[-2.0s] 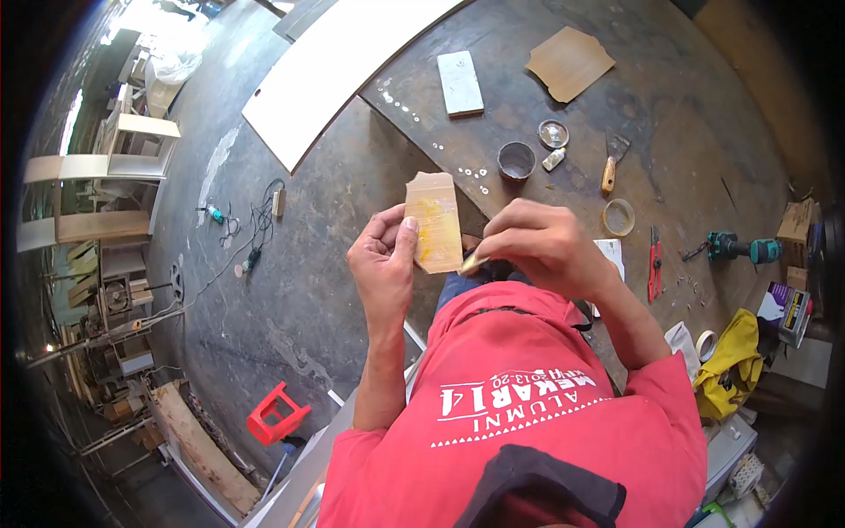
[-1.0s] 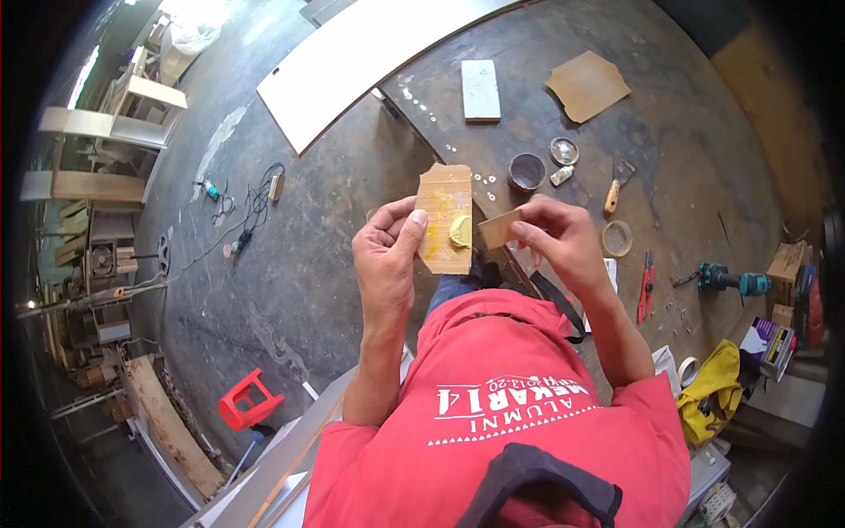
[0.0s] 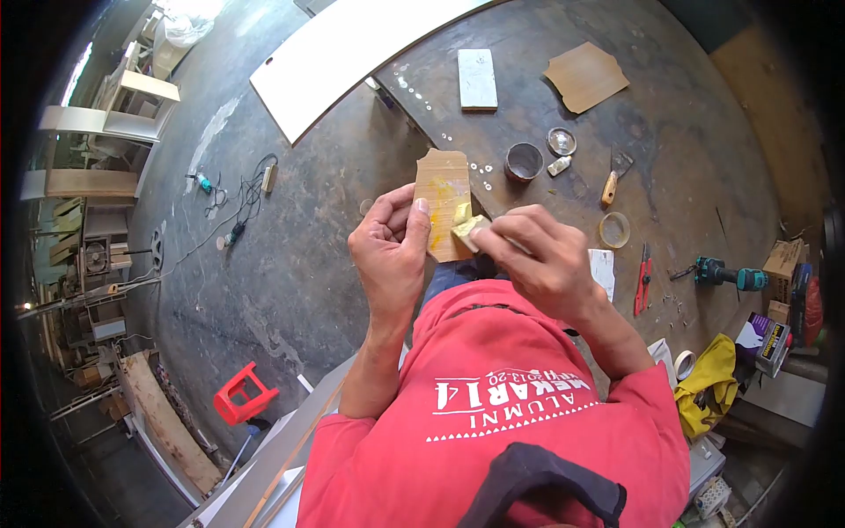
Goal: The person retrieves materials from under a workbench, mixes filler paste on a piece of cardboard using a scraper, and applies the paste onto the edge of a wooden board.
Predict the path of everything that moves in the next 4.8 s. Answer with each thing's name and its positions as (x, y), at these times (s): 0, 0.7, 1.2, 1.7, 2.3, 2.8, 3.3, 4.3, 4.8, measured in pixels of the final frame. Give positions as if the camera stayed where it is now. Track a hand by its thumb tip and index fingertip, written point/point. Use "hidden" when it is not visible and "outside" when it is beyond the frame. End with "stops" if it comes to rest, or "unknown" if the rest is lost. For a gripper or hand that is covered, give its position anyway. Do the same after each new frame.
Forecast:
small flat scraper: (471, 232) (470, 226) (465, 259) (469, 229) (476, 224) (469, 225) (464, 218) (457, 230) (462, 231)
left hand: (420, 201)/(420, 189) (425, 204)/(424, 191) (419, 206)/(419, 193) (413, 202)/(415, 188) (406, 194)/(404, 181) (413, 196)/(410, 182) (415, 194)/(411, 181) (413, 204)/(411, 190) (402, 198)/(406, 184)
right hand: (501, 258)/(490, 240) (497, 253)/(485, 233) (490, 256)/(477, 242) (490, 248)/(481, 234) (506, 253)/(493, 232) (498, 257)/(485, 237) (492, 246)/(481, 226) (484, 243)/(472, 229) (489, 250)/(478, 238)

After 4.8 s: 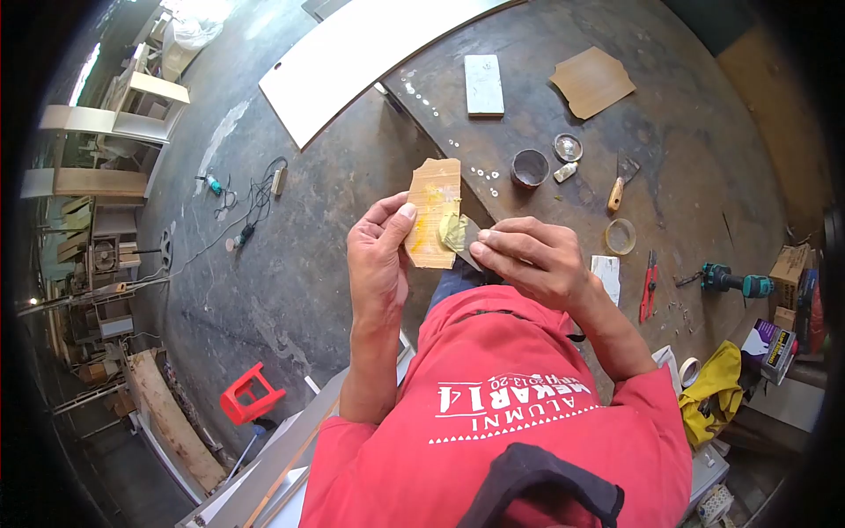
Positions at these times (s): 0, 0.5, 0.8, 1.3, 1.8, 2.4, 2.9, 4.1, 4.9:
brown cardboard mixing palette with yellow paste: (433, 214) (428, 198) (453, 210) (434, 213) (425, 216) (444, 252) (473, 243) (401, 212) (395, 225)
small flat scraper: (465, 239) (486, 237) (476, 197) (471, 264) (469, 245) (500, 203) (458, 200) (379, 187) (372, 202)
round metal can lid: (568, 148) (568, 148) (568, 148) (568, 148) (568, 148) (568, 148) (568, 148) (572, 136) (533, 163)
left hand: (407, 206)/(411, 192) (403, 199)/(401, 184) (428, 205)/(427, 191) (412, 205)/(411, 195) (401, 211)/(407, 198) (411, 242)/(417, 224) (454, 234)/(457, 218) (383, 210)/(383, 198) (376, 222)/(380, 212)
right hand: (491, 258)/(480, 246) (510, 238)/(504, 226) (507, 222)/(495, 202) (493, 254)/(482, 241) (499, 260)/(485, 246) (512, 210)/(507, 205) (491, 207)/(479, 208) (562, 143)/(581, 120) (537, 181)/(555, 155)

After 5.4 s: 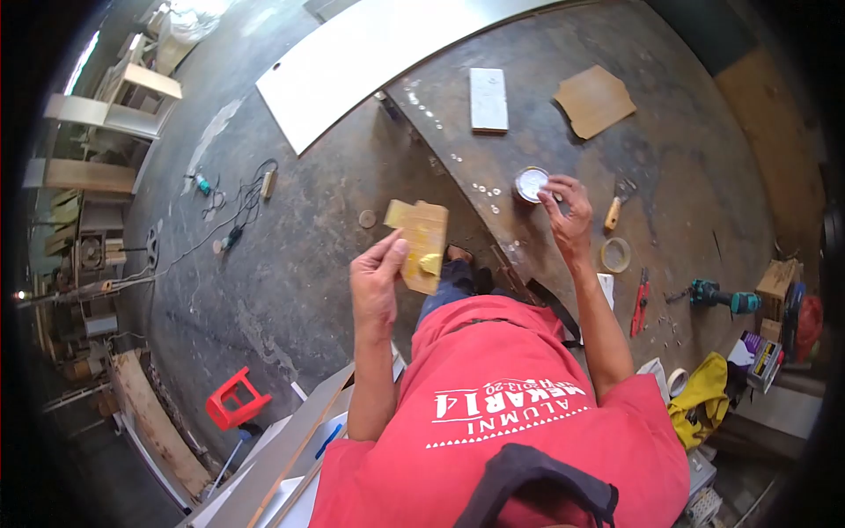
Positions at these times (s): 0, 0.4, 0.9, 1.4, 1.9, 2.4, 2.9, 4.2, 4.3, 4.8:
brown cardboard mixing palette with yellow paste: (424, 246) (463, 268) (307, 218) (200, 211) (186, 148) (197, 106) (261, 108) (328, 101) (332, 112) (330, 132)
small flat scraper: (397, 214) (446, 225) (390, 173) (238, 184) (181, 146) (195, 116) (249, 114) (258, 119) (258, 115) (269, 106)
left hand: (404, 243)/(406, 229) (436, 254)/(447, 244) (292, 224)/(300, 214) (191, 218)/(200, 211) (179, 151)/(185, 149) (190, 107)/(197, 105) (255, 106)/(259, 107) (322, 100)/(325, 100) (327, 111)/(328, 111) (327, 128)/(329, 129)
right hand: (536, 199)/(545, 182) (471, 230)/(458, 230) (398, 172)/(397, 172) (241, 181)/(241, 178) (190, 147)/(180, 143) (198, 118)/(196, 112) (252, 117)/(252, 114) (260, 125)/(255, 123) (262, 121)/(254, 119) (273, 108)/(266, 112)

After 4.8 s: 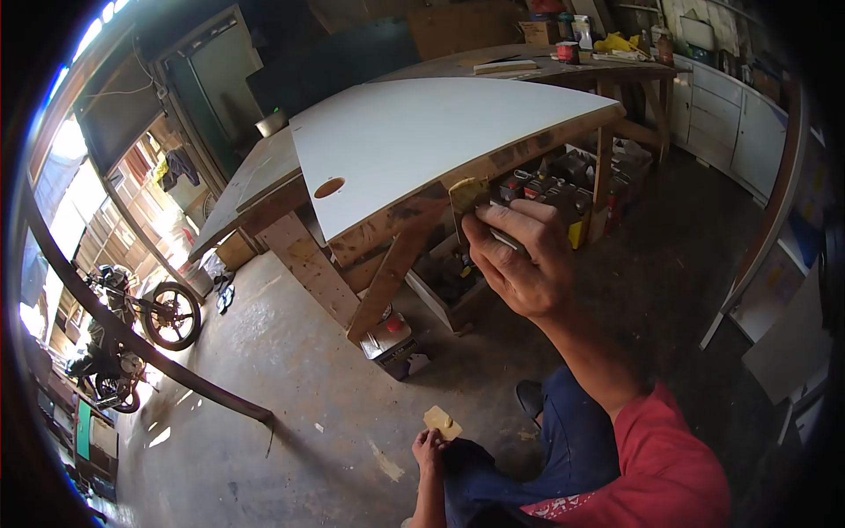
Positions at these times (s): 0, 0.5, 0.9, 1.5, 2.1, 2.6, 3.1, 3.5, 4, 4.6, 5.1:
small flat scraper: (473, 198) (464, 319) (499, 215) (492, 194) (472, 200) (501, 166) (462, 187) (487, 178) (504, 203) (477, 216) (474, 207)
right hand: (470, 226)/(482, 233) (482, 332)/(485, 331) (508, 243)/(512, 237) (497, 216)/(503, 220) (500, 233)/(491, 219) (520, 199)/(511, 180) (494, 213)/(478, 197) (510, 201)/(501, 188) (516, 224)/(515, 219) (492, 247)/(497, 236) (496, 232)/(499, 217)

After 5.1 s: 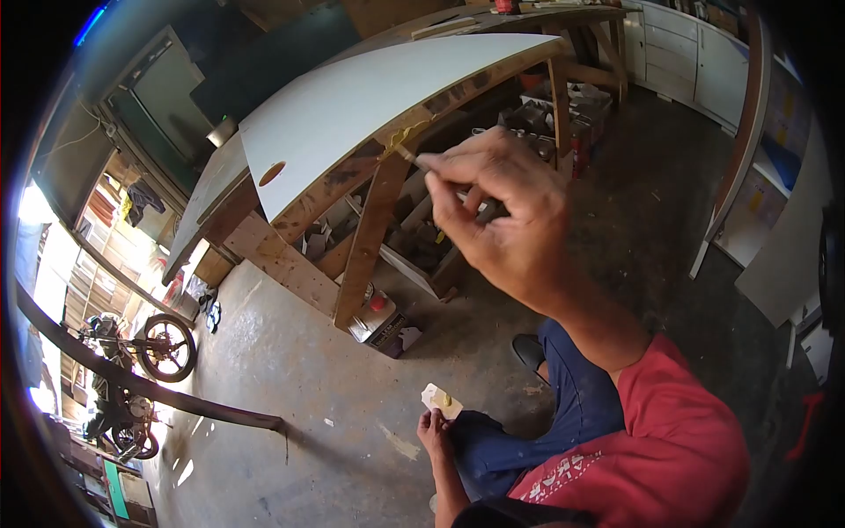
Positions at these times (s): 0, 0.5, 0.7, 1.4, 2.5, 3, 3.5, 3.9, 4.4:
small flat scraper: (409, 156) (438, 131) (455, 144) (435, 139) (437, 101) (367, 130) (412, 99) (390, 170) (411, 158)
right hand: (439, 178)/(436, 160) (444, 166)/(435, 152) (468, 174)/(461, 159) (456, 175)/(458, 155) (454, 96)/(444, 82) (371, 135)/(369, 121) (436, 108)/(428, 85) (412, 190)/(396, 192) (435, 179)/(425, 159)

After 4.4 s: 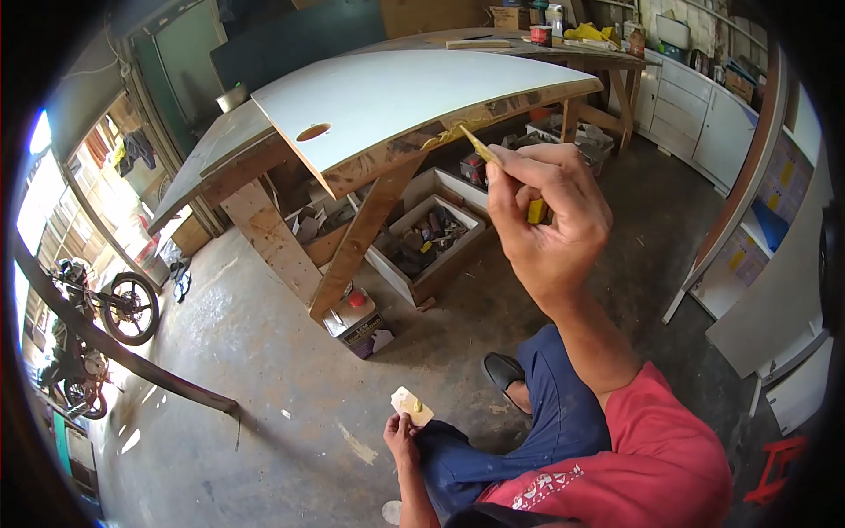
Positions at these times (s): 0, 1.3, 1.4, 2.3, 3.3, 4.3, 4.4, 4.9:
brown cardboard mixing palette with yellow paste: (412, 407) (410, 407) (410, 409) (410, 409) (393, 359) (401, 334) stops
small flat scraper: (479, 147) (459, 152) (461, 153) (455, 165) (450, 252) (457, 332) (445, 351) (439, 359)
left hand: (403, 413)/(405, 411) (402, 414)/(405, 413) (402, 415)/(405, 414) (403, 416)/(405, 415) (382, 374)/(389, 365) (378, 344)/(380, 333) (383, 342)/(385, 334) (384, 346)/(385, 343)
right hand: (493, 172)/(497, 150) (469, 179)/(470, 161) (468, 179)/(471, 162) (452, 195)/(463, 185) (486, 260)/(488, 243) (483, 332)/(474, 317) (478, 360)/(458, 353) (472, 369)/(449, 352)

